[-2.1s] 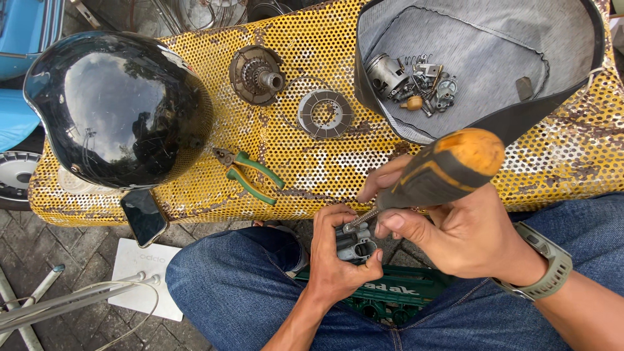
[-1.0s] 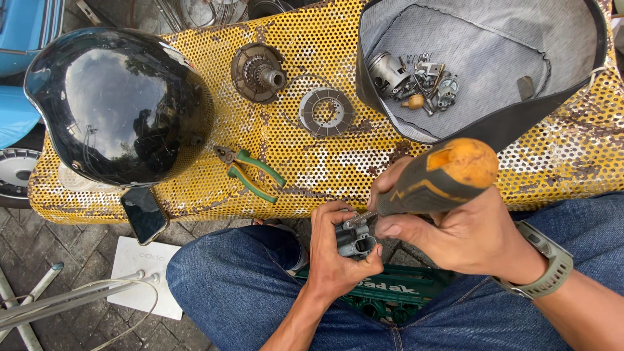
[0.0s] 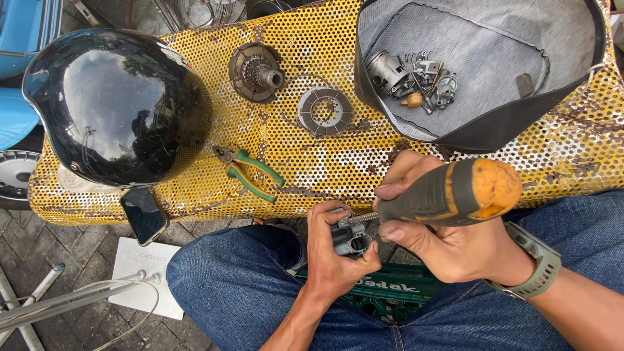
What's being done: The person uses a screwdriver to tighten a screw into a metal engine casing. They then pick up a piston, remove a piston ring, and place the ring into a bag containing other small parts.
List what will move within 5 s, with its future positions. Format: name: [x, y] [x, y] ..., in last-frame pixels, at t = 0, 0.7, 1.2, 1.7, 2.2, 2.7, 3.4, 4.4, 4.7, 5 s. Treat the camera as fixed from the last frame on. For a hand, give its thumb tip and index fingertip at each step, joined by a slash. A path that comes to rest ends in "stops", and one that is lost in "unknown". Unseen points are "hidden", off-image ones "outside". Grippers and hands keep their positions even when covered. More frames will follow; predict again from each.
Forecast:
gray metal carburetor casing: [351, 238] [351, 231] [320, 217] [324, 233] [317, 242] [314, 242] [313, 241] [313, 241] [311, 235] [309, 231]
black and orange screwdriver: [439, 195] [514, 137] [370, 171] [373, 154] [370, 154] stops
folded gray sandpaper strip: hidden [387, 201] [387, 201] [387, 201] [387, 201] [387, 201] [376, 200] [356, 206] [356, 206] [349, 201]
left hand: [373, 245]/[346, 215] [373, 243]/[348, 209] [342, 225]/[308, 194] [357, 253]/[317, 207] [275, 239]/[318, 198] [266, 231]/[318, 192] [270, 232]/[317, 194] [290, 253]/[307, 196] [292, 236]/[304, 189] [289, 234]/[302, 187]
right hand: [390, 228]/[383, 195] [434, 171]/[422, 151] [381, 178]/[388, 163] [400, 165]/[400, 160] [387, 169]/[397, 153] [409, 194]/[372, 182] [384, 212]/[370, 200] [359, 221]/[342, 205] [360, 217]/[344, 210] [357, 206]/[347, 209]

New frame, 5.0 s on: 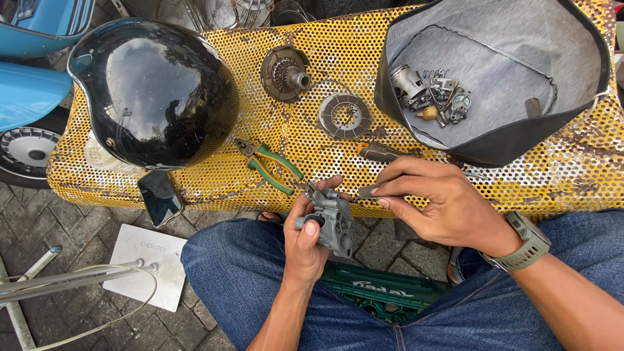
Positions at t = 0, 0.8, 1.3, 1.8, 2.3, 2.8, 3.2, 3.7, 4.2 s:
gray metal carburetor casing: [330, 221] [326, 220] [321, 219] [328, 226] [326, 220] [315, 219] stops
folded gray sandpaper strip: [374, 192] [358, 219] [370, 218] [384, 216] [376, 216] [358, 216] [348, 217] stops
left hand: [313, 221]/[325, 181] [320, 235]/[326, 186] [329, 239]/[319, 194] [348, 250]/[328, 201] [344, 243]/[324, 197] [326, 237]/[312, 195] [334, 234]/[315, 192] stops
right hand: [381, 198]/[372, 199] [356, 224]/[350, 217] [355, 224]/[350, 213] [365, 222]/[359, 221] [361, 223]/[361, 221] [348, 229]/[344, 215] [352, 226]/[343, 223] [350, 229]/[342, 227] [354, 224]/[346, 226]

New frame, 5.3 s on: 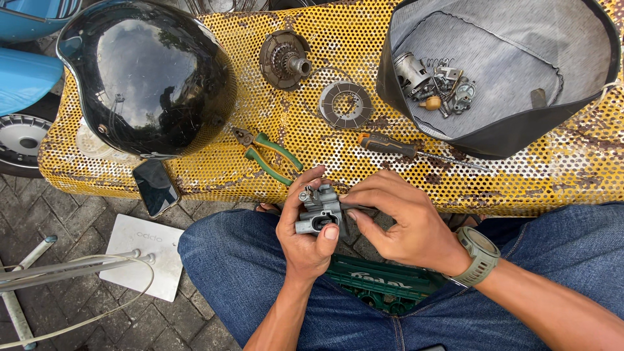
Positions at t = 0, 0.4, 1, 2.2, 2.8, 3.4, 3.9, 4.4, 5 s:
gray metal carburetor casing: [320, 210] [321, 209] [323, 209] [314, 208] [314, 219] [325, 225] [311, 224] [313, 232] [310, 217]
folded gray sandpaper strip: [357, 208] [358, 209] [373, 205] [340, 205] [352, 212] [370, 211] [349, 215] [349, 223] [345, 221]
left hand: [336, 223]/[317, 181] [338, 222]/[319, 180] [345, 223]/[321, 177] [329, 221]/[313, 175] [339, 240]/[313, 184] [362, 249]/[327, 200] [356, 248]/[294, 194] [354, 252]/[292, 204] [340, 249]/[287, 190]
right hand: [357, 210]/[341, 205] [354, 209]/[343, 211] [358, 211]/[348, 203] [351, 213]/[339, 205] [348, 214]/[344, 214] [352, 215]/[345, 211] [354, 215]/[335, 207] [349, 222]/[329, 225] [345, 228]/[342, 215]

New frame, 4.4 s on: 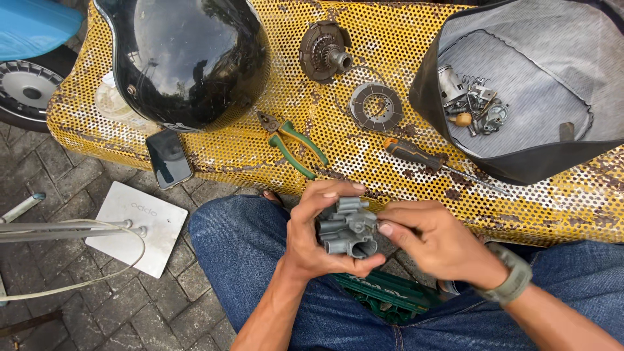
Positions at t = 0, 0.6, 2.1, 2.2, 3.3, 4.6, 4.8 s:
gray metal carburetor casing: [348, 228] [348, 213] [347, 214] [345, 210] [310, 196] [335, 213] [335, 211]
folded gray sandpaper strip: [381, 224] [376, 222] [383, 220] [376, 222] [396, 206] [364, 248] [359, 248]
left hand: [386, 255]/[334, 196] [375, 250]/[328, 182] [376, 248]/[324, 180] [369, 241]/[326, 175] [319, 214]/[282, 168] [306, 196]/[325, 175] [308, 195]/[322, 173]
right hand: [381, 224]/[359, 224] [376, 229]/[372, 216] [388, 227]/[366, 221] [385, 229]/[367, 219] [403, 216]/[398, 206] [375, 254]/[367, 244] [369, 254]/[363, 245]

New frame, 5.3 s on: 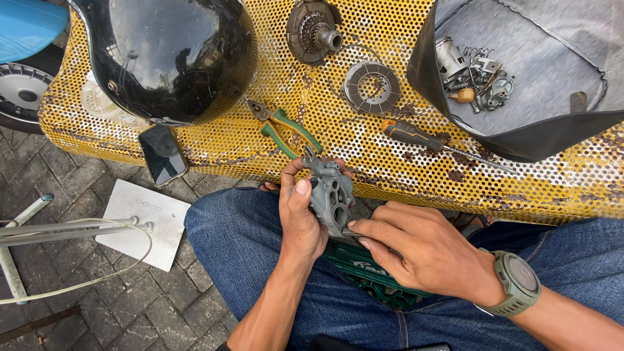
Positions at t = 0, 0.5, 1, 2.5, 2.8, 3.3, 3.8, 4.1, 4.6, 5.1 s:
gray metal carburetor casing: [331, 197] [337, 198] [340, 197] [350, 177] [382, 138] [389, 120] [395, 127] [397, 131] [398, 133] [347, 103]
folded gray sandpaper strip: [351, 233] [356, 237] [375, 235] [389, 224] [383, 185] [421, 170] [406, 182] [423, 191] [397, 190] [425, 179]
left hand: [305, 182]/[307, 166] [314, 177]/[315, 168] [321, 170]/[323, 167] [382, 200]/[322, 140] [412, 151]/[359, 93] [406, 132]/[387, 69] [411, 128]/[394, 79] [414, 131]/[396, 86] [410, 128]/[402, 87] [352, 93]/[349, 54]
right hand: [363, 243]/[353, 228] [362, 237]/[352, 234] [366, 239]/[358, 235] [370, 218]/[363, 218] [390, 186]/[392, 197] [407, 164]/[399, 184] [407, 180]/[392, 190] [413, 183]/[394, 197] [403, 185]/[389, 209] [432, 186]/[430, 190]

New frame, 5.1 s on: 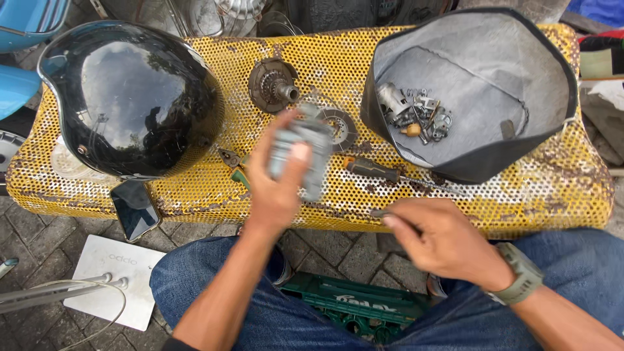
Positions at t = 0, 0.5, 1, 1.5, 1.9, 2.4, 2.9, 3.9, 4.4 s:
gray metal carburetor casing: [300, 156] [323, 177] [332, 177] [333, 176] [337, 173] [330, 169] [315, 144] [328, 157] [332, 160]
folded gray sandpaper strip: [383, 214] [387, 210] [374, 203] [352, 212] [358, 210] [365, 207] stops
left hand: [302, 149]/[298, 115] [318, 161]/[336, 136] [315, 153]/[354, 156] [315, 152]/[357, 159] [313, 152]/[353, 152] [309, 149]/[344, 148] [296, 135]/[324, 127] [309, 139]/[332, 135] [313, 139]/[341, 139]
right hand: [384, 221]/[386, 225] [387, 210]/[367, 197] [379, 209]/[369, 205] [354, 222]/[357, 215] [329, 262]/[329, 208] [324, 297]/[331, 277] [417, 170]/[410, 145] [441, 108]/[432, 106] [415, 111]/[387, 86]

